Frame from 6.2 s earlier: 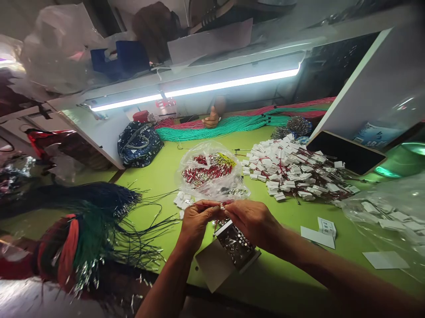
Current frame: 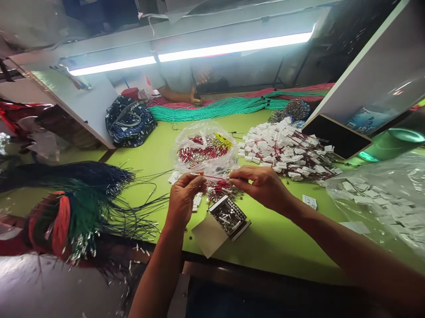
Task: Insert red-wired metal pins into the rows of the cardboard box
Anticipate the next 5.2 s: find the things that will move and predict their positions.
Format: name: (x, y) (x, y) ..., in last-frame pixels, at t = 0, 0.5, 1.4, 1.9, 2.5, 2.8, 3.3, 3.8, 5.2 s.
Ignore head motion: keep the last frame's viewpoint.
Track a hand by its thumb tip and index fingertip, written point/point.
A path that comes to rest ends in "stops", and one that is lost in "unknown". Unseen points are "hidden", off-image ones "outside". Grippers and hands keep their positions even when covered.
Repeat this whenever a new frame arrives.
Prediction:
short red wire with metal ends: hidden hidden hidden hidden (206, 153) (219, 169) (212, 172) (223, 195) (220, 181)
left hand: (202, 178)/(200, 174) (195, 175)/(195, 171) (199, 154)/(201, 156) (197, 141)/(198, 143) (204, 154)/(203, 150) (215, 171)/(216, 167) (207, 168)/(206, 163) (222, 203)/(227, 205) (217, 181)/(214, 181)
right hand: (231, 179)/(228, 182) (230, 202)/(234, 208) (224, 222)/(226, 230) (226, 219)/(227, 225) (239, 177)/(238, 180) (235, 172)/(233, 176) (226, 186)/(227, 191) (229, 193)/(235, 199) (227, 189)/(221, 193)

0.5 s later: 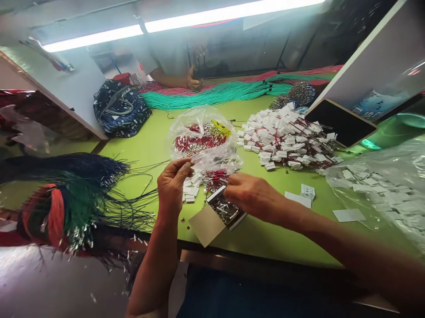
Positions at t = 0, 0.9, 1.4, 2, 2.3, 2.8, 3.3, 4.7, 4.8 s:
short red wire with metal ends: hidden hidden hidden (202, 141) (216, 158) (208, 161) (220, 185) (217, 171) (217, 171)
left hand: (191, 164)/(190, 160) (196, 143)/(197, 146) (194, 129)/(194, 131) (200, 142)/(199, 138) (212, 160)/(212, 156) (203, 158)/(202, 151) (219, 194)/(224, 195) (214, 170)/(211, 171) (215, 170)/(211, 171)
right hand: (227, 192)/(231, 197) (221, 212)/(223, 220) (223, 209)/(224, 215) (237, 166)/(235, 169) (233, 160)/(231, 165) (224, 176)/(224, 181) (226, 183)/(232, 189) (224, 179)/(218, 183) (225, 179)/(218, 183)

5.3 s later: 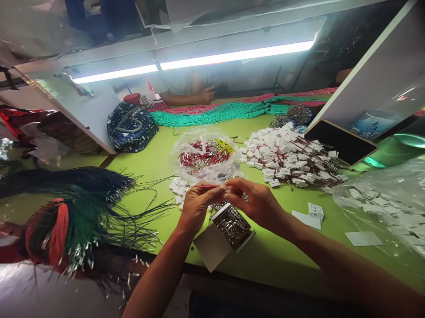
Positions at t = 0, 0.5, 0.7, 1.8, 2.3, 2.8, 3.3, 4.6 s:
left hand: (222, 188)/(218, 188) (218, 186)/(217, 184) (211, 183)/(210, 177) (196, 168)/(200, 172) (192, 170)/(195, 168) (193, 169)/(195, 164) (212, 159)/(212, 159) (228, 200)/(232, 194)
right hand: (227, 194)/(223, 191) (232, 194)/(231, 201) (235, 189)/(234, 193) (228, 226)/(229, 229) (225, 224)/(225, 226) (225, 228)/(226, 230) (236, 231)/(231, 234) (228, 171)/(224, 170)

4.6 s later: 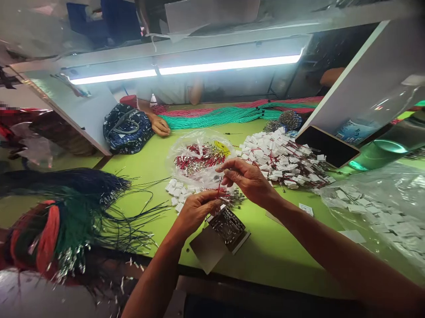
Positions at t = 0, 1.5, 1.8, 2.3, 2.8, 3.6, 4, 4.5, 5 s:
left hand: (224, 201)/(227, 195) (204, 184)/(200, 185) (208, 188)/(202, 187) (212, 192)/(209, 190) (201, 182)/(201, 176) (194, 172)/(198, 175) (199, 165)/(200, 165) (194, 154)/(196, 155) (192, 161)/(195, 161)
right hand: (223, 172)/(220, 172) (216, 191)/(215, 190) (215, 195)/(214, 198) (218, 198)/(216, 206) (225, 187)/(223, 190) (220, 223)/(220, 228) (226, 221)/(228, 230) (225, 213)/(221, 219) (228, 212)/(224, 216)

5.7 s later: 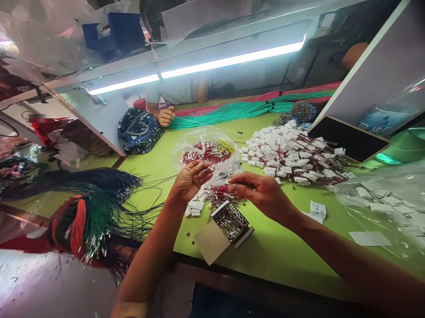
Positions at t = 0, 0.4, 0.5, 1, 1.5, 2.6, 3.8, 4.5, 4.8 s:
small cardboard box of metal parts: (226, 228) (226, 228) (226, 228) (226, 228) (226, 228) (226, 228) (219, 224) (228, 200) (229, 199)
short red wire with metal ends: (198, 173) (216, 182) (218, 182) (218, 184) (219, 187) (223, 189) hidden hidden hidden
left hand: (204, 163)/(201, 163) (208, 174)/(205, 175) (210, 174)/(206, 177) (215, 181)/(212, 180) (217, 184)/(214, 182) (213, 189)/(210, 195) (215, 187)/(216, 192) (242, 208)/(237, 180) (232, 197)/(230, 180)
right hand: (231, 187)/(228, 187) (230, 184)/(225, 184) (230, 185)/(225, 185) (226, 188)/(221, 190) (225, 191)/(221, 194) (240, 189)/(234, 181) (239, 235)/(221, 209) (240, 212)/(226, 184) (248, 211)/(226, 181)

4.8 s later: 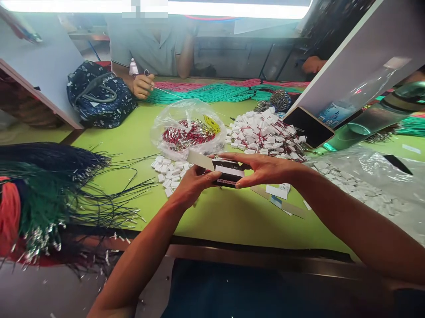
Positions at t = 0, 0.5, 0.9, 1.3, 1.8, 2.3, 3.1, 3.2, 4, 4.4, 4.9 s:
small cardboard box of metal parts: (221, 171) (227, 172) (229, 172) (230, 172) (234, 176) (240, 197) (240, 190) stops
short red wire with metal ends: hidden hidden hidden hidden hidden hidden hidden hidden hidden (192, 120) (195, 129)
left hand: (220, 173)/(216, 158) (224, 173)/(222, 157) (225, 173)/(222, 157) (226, 174)/(223, 157) (227, 180)/(222, 159) (202, 162)/(204, 147) (189, 142)/(190, 146) (191, 144)/(191, 146) (191, 133)/(192, 135) (192, 130)/(192, 130) (195, 136)/(195, 136)
right hand: (234, 186)/(213, 158) (244, 186)/(218, 160) (246, 183)/(219, 160) (246, 181)/(221, 164) (250, 184)/(224, 166) (260, 210)/(235, 190) (236, 196)/(237, 203) (236, 196)/(237, 203) (238, 196)/(237, 202) (235, 189)/(227, 193) (238, 185)/(232, 190)

